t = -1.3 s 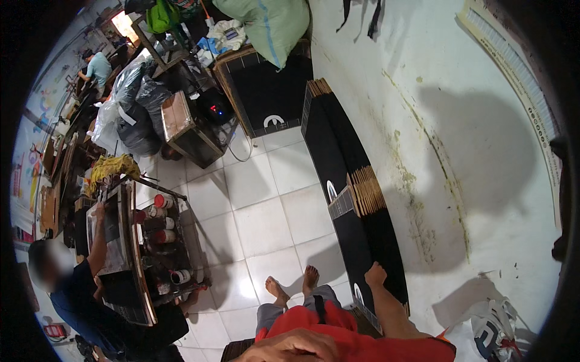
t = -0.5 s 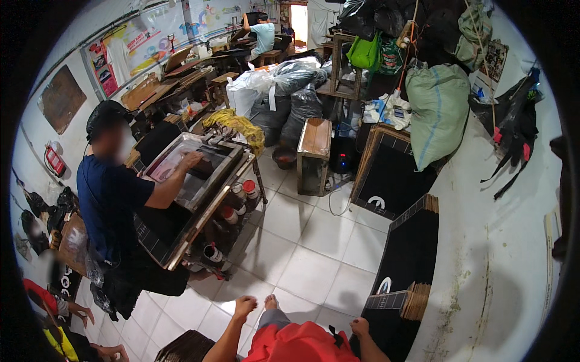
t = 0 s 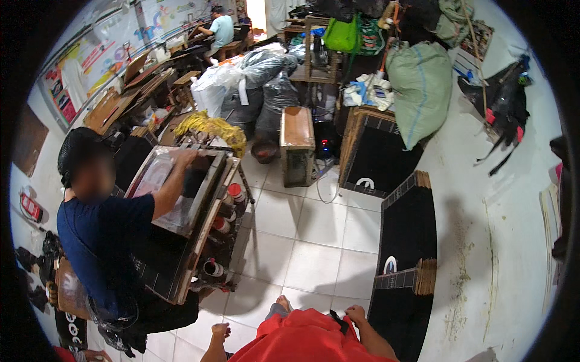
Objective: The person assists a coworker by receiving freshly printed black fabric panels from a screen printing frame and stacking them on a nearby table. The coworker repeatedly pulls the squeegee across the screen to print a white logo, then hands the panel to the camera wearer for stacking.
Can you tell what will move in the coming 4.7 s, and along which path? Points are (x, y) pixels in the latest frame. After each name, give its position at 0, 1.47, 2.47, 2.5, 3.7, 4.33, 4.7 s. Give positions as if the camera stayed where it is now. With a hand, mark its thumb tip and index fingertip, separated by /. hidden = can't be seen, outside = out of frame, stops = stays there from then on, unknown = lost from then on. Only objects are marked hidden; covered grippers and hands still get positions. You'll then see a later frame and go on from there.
board with black printed fabric: (163, 253) (197, 233) (361, 202) (375, 206) (385, 262) (396, 247) (397, 236)
left hand: (228, 324)/(228, 326) (158, 309)/(150, 309) (317, 136)/(292, 147) (335, 145)/(308, 153) (287, 315)/(278, 309) (318, 316)/(316, 318) (320, 307)/(318, 310)
right hand: (346, 312)/(348, 311) (246, 255)/(244, 246) (374, 316)/(370, 313) (371, 317)/(366, 315) (402, 261)/(406, 258) (411, 243)/(414, 242) (411, 228)/(413, 228)

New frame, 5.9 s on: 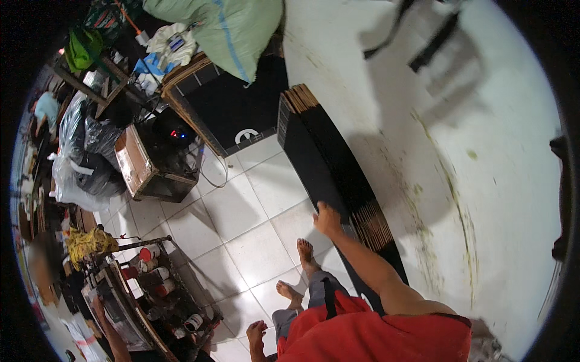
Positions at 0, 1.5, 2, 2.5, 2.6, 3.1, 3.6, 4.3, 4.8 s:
board with black printed fabric: (315, 176) (317, 165) stops
board with black printed fabric: outside outside outside outside outside (132, 353) outside outside outside
left hand: (262, 322)/(262, 322) outside/(257, 361) (221, 361)/(222, 360) outside outside outside outside outside outside
right hand: (315, 215)/(322, 207) (348, 315)/(350, 311) (290, 311)/(291, 306) (320, 324)/(320, 323) (315, 324)/(316, 323) (213, 342)/(215, 337) (150, 345)/(149, 342) outside (318, 357)/(317, 354)

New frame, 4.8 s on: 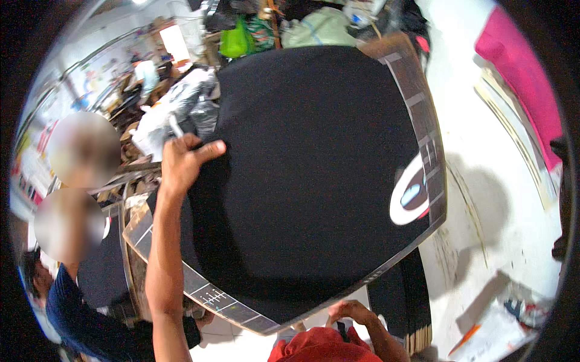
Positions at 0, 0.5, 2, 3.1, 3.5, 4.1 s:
board with black printed fabric: (295, 186) (333, 276) (391, 280) (384, 280) stops
left hand: (221, 146)/(199, 158) (335, 291)/(333, 282) (291, 337)/(285, 334) (288, 331)/(284, 332) (282, 344)/(283, 344) (263, 330)/(265, 331)
right hand: (338, 313)/(338, 313) (344, 297)/(347, 290) (395, 294)/(397, 293) (384, 302)/(385, 300) (376, 296)/(376, 295) (346, 292)/(348, 292)

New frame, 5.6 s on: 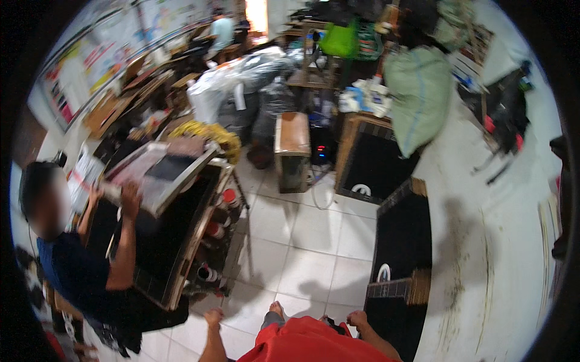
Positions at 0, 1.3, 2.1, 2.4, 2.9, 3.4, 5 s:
board with black printed fabric: (168, 240) (243, 244) (362, 194) (369, 234) (352, 255) (384, 266) (396, 239)
left hand: (221, 312)/(221, 313) (165, 277)/(158, 271) (317, 124)/(302, 130) (381, 228)/(371, 213) (344, 255)/(344, 240) (280, 324)/(271, 322) (307, 310)/(301, 311)
right hand: (347, 317)/(347, 318) (290, 286)/(290, 277) (353, 332)/(349, 329) (397, 285)/(404, 267) (379, 278)/(384, 276) (400, 270)/(405, 267) (397, 262)/(404, 258)

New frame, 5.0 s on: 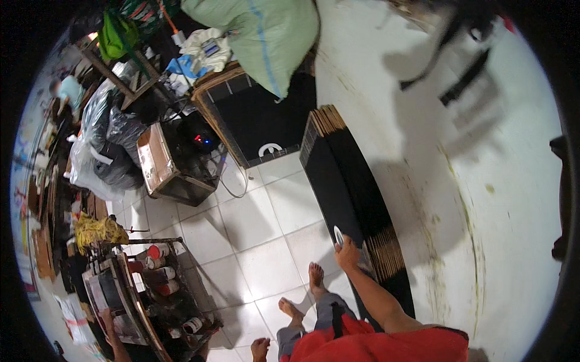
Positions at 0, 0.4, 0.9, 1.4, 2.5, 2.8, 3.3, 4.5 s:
board with black printed fabric: (129, 327) (129, 327) (129, 327) (129, 327) (129, 327) (151, 344) (128, 336) (207, 266)
left hand: (268, 339)/(267, 339) (240, 334)/(239, 333) (249, 357)/(251, 356) outside outside outside outside (71, 349)/(81, 350)
right hand: (338, 245)/(346, 236) (347, 328)/(353, 326) (338, 314)/(342, 310) (348, 329)/(352, 327) (310, 338)/(311, 337) (293, 341)/(299, 339) (136, 336)/(138, 336) outside

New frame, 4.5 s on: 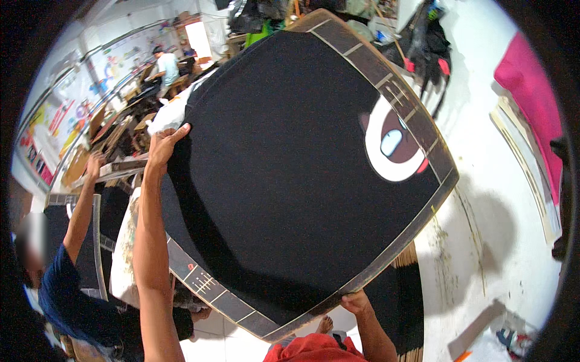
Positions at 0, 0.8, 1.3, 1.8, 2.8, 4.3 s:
board with black printed fabric: (295, 176) (317, 278) (356, 293) (379, 301) (382, 304) (380, 295)
left hand: (187, 125)/(182, 141) (325, 288)/(324, 276) (243, 320)/(238, 309) (266, 340)/(258, 334) (264, 340)/(258, 337) (269, 347)/(271, 348)
right hand: (344, 300)/(344, 284) (335, 301)/(338, 296) (356, 312)/(359, 311) (378, 322)/(380, 321) (390, 317)/(392, 317) (347, 309)/(350, 307)

